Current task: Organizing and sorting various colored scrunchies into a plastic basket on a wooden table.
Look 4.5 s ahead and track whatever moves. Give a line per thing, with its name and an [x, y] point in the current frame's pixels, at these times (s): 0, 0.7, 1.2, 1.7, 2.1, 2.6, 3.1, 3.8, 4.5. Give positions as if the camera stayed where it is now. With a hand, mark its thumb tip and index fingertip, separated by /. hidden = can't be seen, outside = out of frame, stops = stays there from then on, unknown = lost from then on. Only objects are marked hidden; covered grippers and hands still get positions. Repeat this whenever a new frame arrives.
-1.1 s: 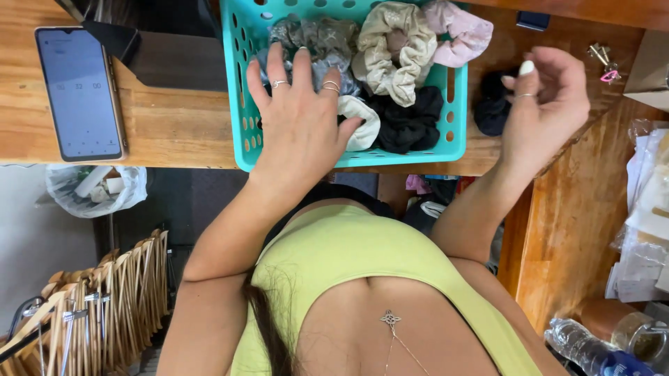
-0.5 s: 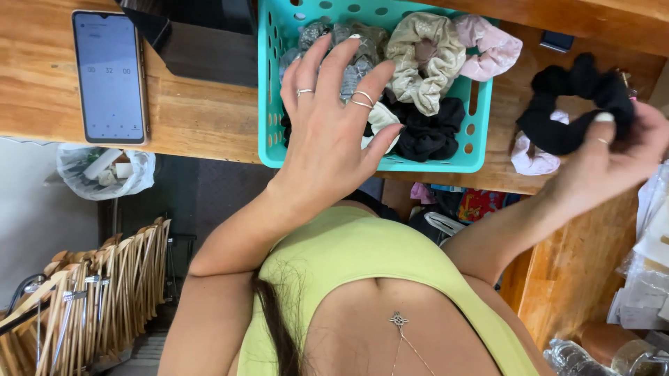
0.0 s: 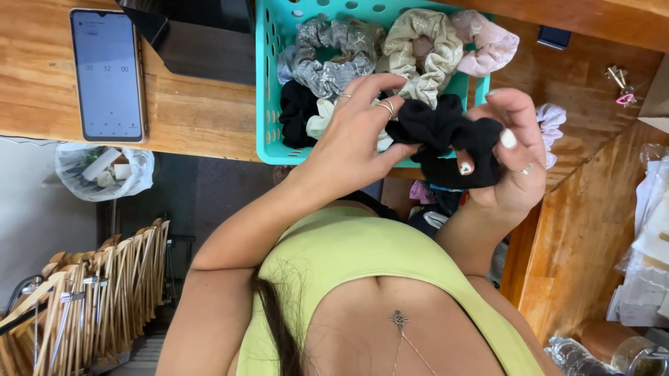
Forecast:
black fabric scrunchie: [454, 146] [409, 123] [333, 106] [294, 104] stops
pale pink satin scrunchie: [550, 132] [550, 132] [529, 139] [536, 117] [474, 131] [436, 129] [419, 114] [410, 117] [401, 118]
left hand: [415, 150]/[407, 106] [373, 102]/[366, 76] [324, 74]/[325, 42] [358, 104]/[372, 91] [438, 146]/[419, 59] [387, 143]/[421, 80] [380, 106]/[389, 85] [380, 86]/[403, 66] [376, 129]/[394, 99]
right hand: [501, 142]/[494, 100] [456, 126]/[463, 117] [532, 121]/[547, 111] [540, 130]/[544, 116] [490, 165]/[517, 126] [443, 134]/[462, 91] [455, 115]/[462, 100] [448, 88]/[442, 57] [422, 108]/[423, 99]

